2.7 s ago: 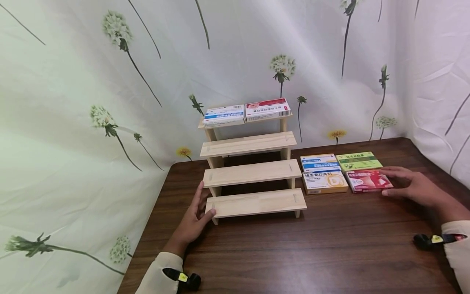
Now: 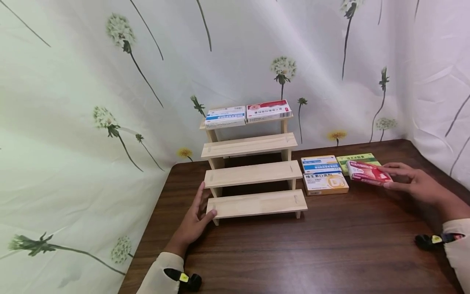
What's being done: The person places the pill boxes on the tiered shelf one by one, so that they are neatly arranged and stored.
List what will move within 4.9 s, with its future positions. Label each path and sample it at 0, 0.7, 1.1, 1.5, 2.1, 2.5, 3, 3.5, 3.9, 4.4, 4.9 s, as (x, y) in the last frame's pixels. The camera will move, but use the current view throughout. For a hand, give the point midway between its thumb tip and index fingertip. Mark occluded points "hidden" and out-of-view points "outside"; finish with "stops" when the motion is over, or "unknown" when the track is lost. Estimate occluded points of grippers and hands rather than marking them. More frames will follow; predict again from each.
red pill box: (370, 173) (369, 167) (367, 160) (360, 151) (346, 144) (333, 141) (313, 134) (285, 135) (265, 139) (244, 144) (233, 146)
right hand: (370, 177) (369, 169) (369, 163) (363, 154) (350, 148) (336, 144) (315, 137) (288, 135) (267, 138) (246, 143) (232, 145)

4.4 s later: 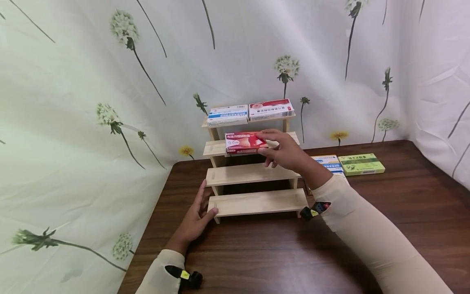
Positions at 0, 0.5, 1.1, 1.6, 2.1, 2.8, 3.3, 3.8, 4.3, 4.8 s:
red pill box: (246, 143) (235, 144) (228, 145) (226, 145) stops
right hand: (248, 142) (235, 143) (227, 144) (225, 143) (224, 142) (224, 142) (229, 144) (236, 148) (244, 153) (254, 160)

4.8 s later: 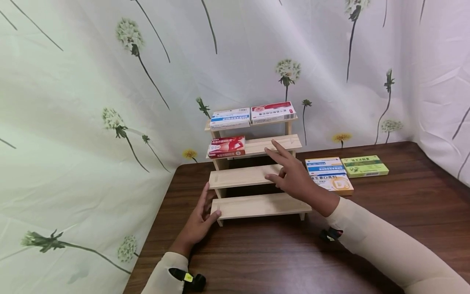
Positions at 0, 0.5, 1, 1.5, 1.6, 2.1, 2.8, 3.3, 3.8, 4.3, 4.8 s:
right hand: (256, 163) (276, 161) (297, 162) (314, 161) (317, 162) (328, 166) (334, 178) (335, 182) stops

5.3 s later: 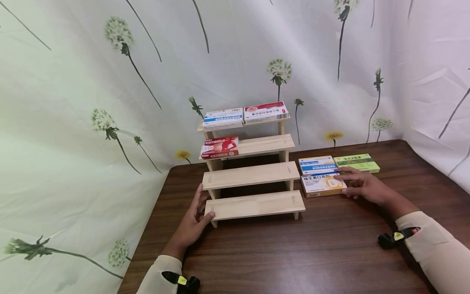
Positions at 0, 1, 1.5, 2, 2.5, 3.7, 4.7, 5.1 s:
white and orange vitamin D box: (325, 185) (325, 181) (325, 176) (325, 171) (328, 160) (315, 145) (279, 138) (271, 138)
right hand: (327, 183) (328, 180) (328, 176) (330, 170) (333, 161) (320, 142) (283, 136) (274, 136)

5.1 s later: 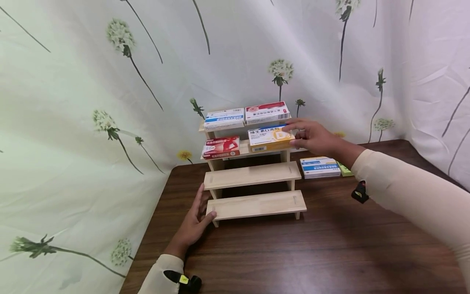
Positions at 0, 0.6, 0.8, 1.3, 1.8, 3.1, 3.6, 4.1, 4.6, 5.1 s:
right hand: (276, 137) (274, 137) (274, 138) (275, 140) (275, 141) (276, 139) (285, 136) (300, 134) (311, 135) (323, 141)

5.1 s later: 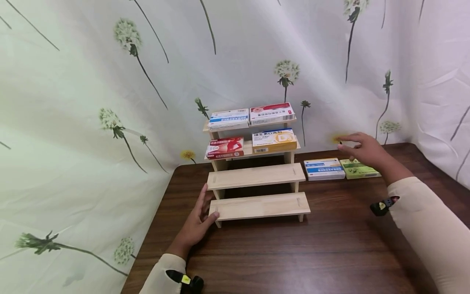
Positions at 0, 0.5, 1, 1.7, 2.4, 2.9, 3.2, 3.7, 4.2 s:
right hand: (327, 143) (345, 147) (357, 154) (364, 157) (365, 162) (362, 166) stops

